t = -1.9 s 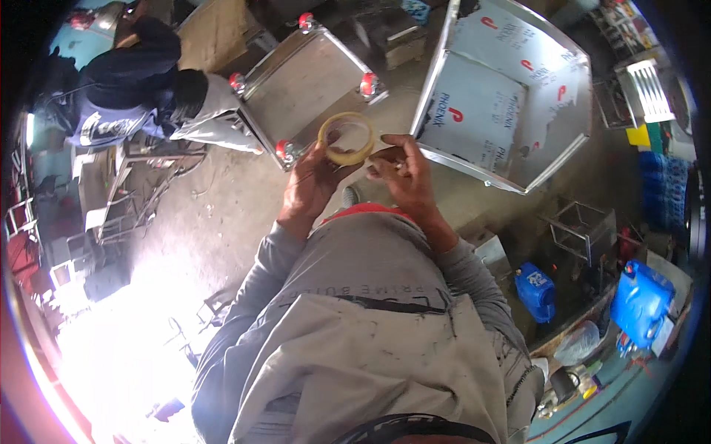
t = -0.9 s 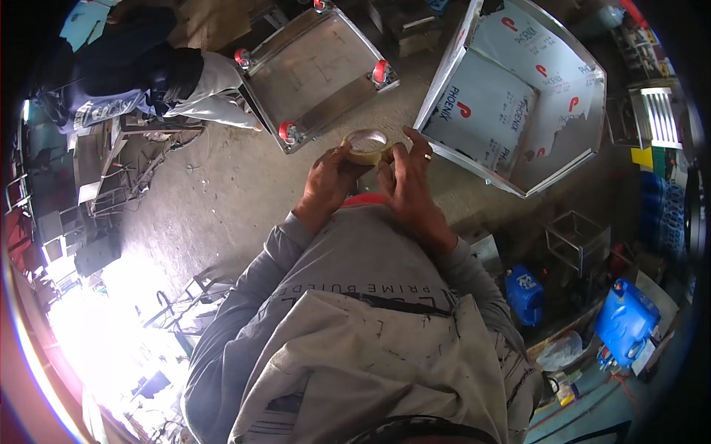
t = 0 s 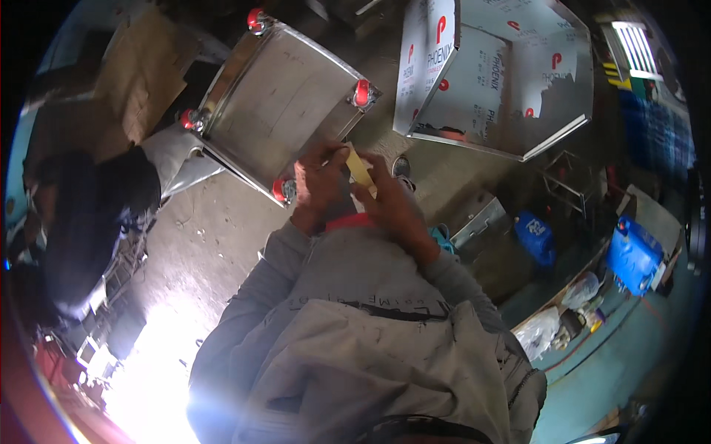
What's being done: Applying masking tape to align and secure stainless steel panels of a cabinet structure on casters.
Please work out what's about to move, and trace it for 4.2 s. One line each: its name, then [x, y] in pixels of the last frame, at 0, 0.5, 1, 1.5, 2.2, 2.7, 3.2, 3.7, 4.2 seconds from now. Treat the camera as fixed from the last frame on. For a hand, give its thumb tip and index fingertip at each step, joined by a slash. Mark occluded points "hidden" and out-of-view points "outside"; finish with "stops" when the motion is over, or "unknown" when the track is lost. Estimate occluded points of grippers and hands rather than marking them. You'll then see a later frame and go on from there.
roll of masking tape: [359, 170] [357, 156] [357, 131] [360, 120] [361, 119] [363, 119] [373, 117] stops
left hand: [346, 148]/[347, 145] [359, 110]/[359, 111] [361, 83]/[360, 79] [364, 77]/[364, 77] [366, 88]/[369, 75] [366, 87]/[364, 80] [368, 92]/[366, 87] [373, 92]/[371, 83] [367, 86]/[363, 86]
right hand: [356, 180]/[362, 156] [361, 149]/[360, 140] [361, 113]/[357, 116] [366, 100]/[362, 103] [363, 98]/[361, 104] [363, 99]/[361, 106] [371, 109]/[380, 107] stops

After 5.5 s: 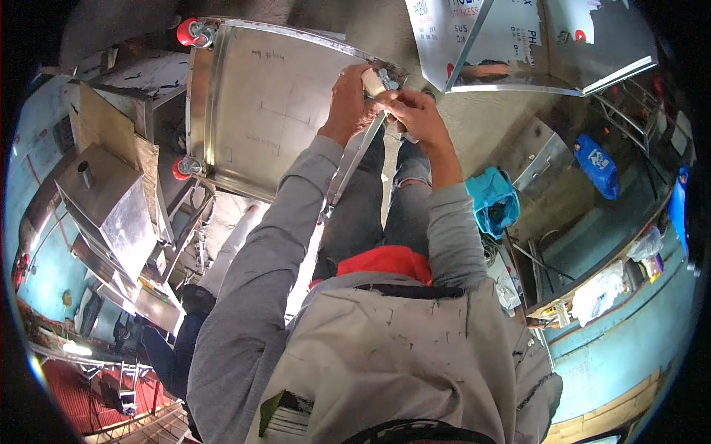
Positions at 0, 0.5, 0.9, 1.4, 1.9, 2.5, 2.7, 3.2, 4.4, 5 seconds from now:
roll of masking tape: [401, 122] [432, 146] [445, 156] [400, 191] [362, 247] [352, 252] [341, 251] [326, 242] [333, 237] [324, 230]
left hand: [398, 90]/[374, 64] [396, 91]/[371, 69] [392, 97]/[376, 65] [386, 192]/[378, 177] [346, 247]/[342, 244] [315, 228]/[298, 213] [316, 226]/[293, 219] [306, 238]/[292, 218] [297, 222]/[294, 215] [306, 231]/[297, 223]
right hand: [392, 100]/[388, 101] [440, 116]/[436, 118] [449, 134]/[444, 135] [396, 193]/[397, 146] [364, 251]/[349, 223] [338, 237]/[342, 234] [326, 239]/[330, 236] [306, 230]/[312, 229] [314, 228]/[328, 226] [309, 225]/[319, 215]

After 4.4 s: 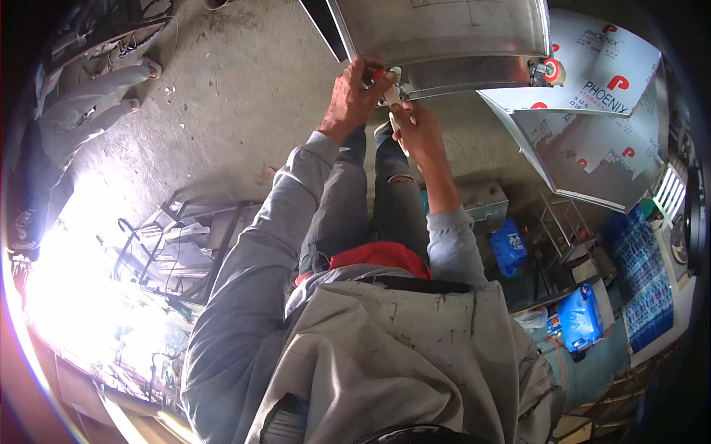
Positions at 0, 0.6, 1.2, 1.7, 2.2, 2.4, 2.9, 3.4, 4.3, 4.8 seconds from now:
roll of masking tape: [398, 128] [390, 111] [397, 114] [407, 117] [405, 113] stops
red swivel caster wheel: [381, 81] [386, 86] [386, 88] [388, 86] [385, 84] [385, 85] [388, 87] [393, 86] [390, 85] [399, 86]
left hand: [390, 72]/[378, 62] [377, 92]/[394, 72] [393, 103]/[395, 63] [400, 97]/[394, 70] [395, 81]/[383, 64] [389, 72]/[380, 70] [399, 83]/[391, 65] [393, 66]/[382, 68] [402, 88]/[391, 69] [404, 85]/[391, 72]
right hand: [393, 98]/[393, 112] [387, 90]/[394, 92] [391, 98]/[396, 97] [398, 106]/[404, 100] [395, 100]/[406, 92] [394, 99]/[406, 96] [400, 105]/[406, 95] [390, 99]/[402, 94] stops

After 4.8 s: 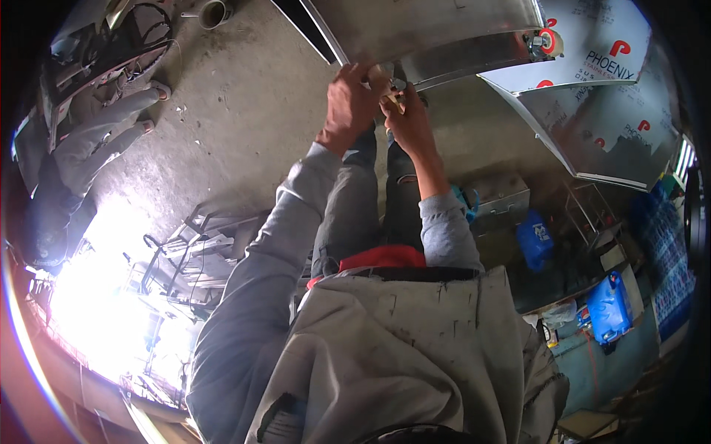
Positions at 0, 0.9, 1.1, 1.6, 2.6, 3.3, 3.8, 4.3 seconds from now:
roll of masking tape: [393, 107] [434, 147] [457, 168] [483, 176] outside outside outside outside
red swivel caster wheel: [380, 79] [372, 81] [381, 86] [385, 85] [364, 60] stops
left hand: [389, 77]/[376, 67] [408, 87]/[384, 64] [398, 99]/[381, 59] [382, 80]/[370, 65] outside outside outside outside
right hand: [385, 94]/[392, 86] [445, 129]/[442, 137] [470, 145]/[470, 148] [484, 147]/[487, 150] outside outside outside outside

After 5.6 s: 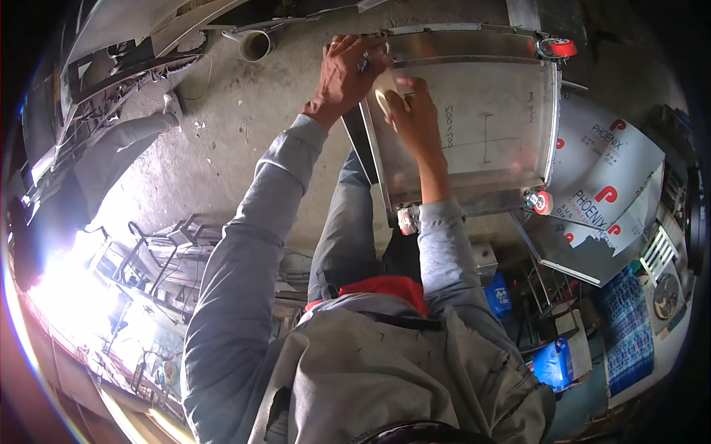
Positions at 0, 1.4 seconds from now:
roll of masking tape: [386, 105] [391, 85]
right hand: [392, 90]/[400, 81] [382, 75]/[387, 68]

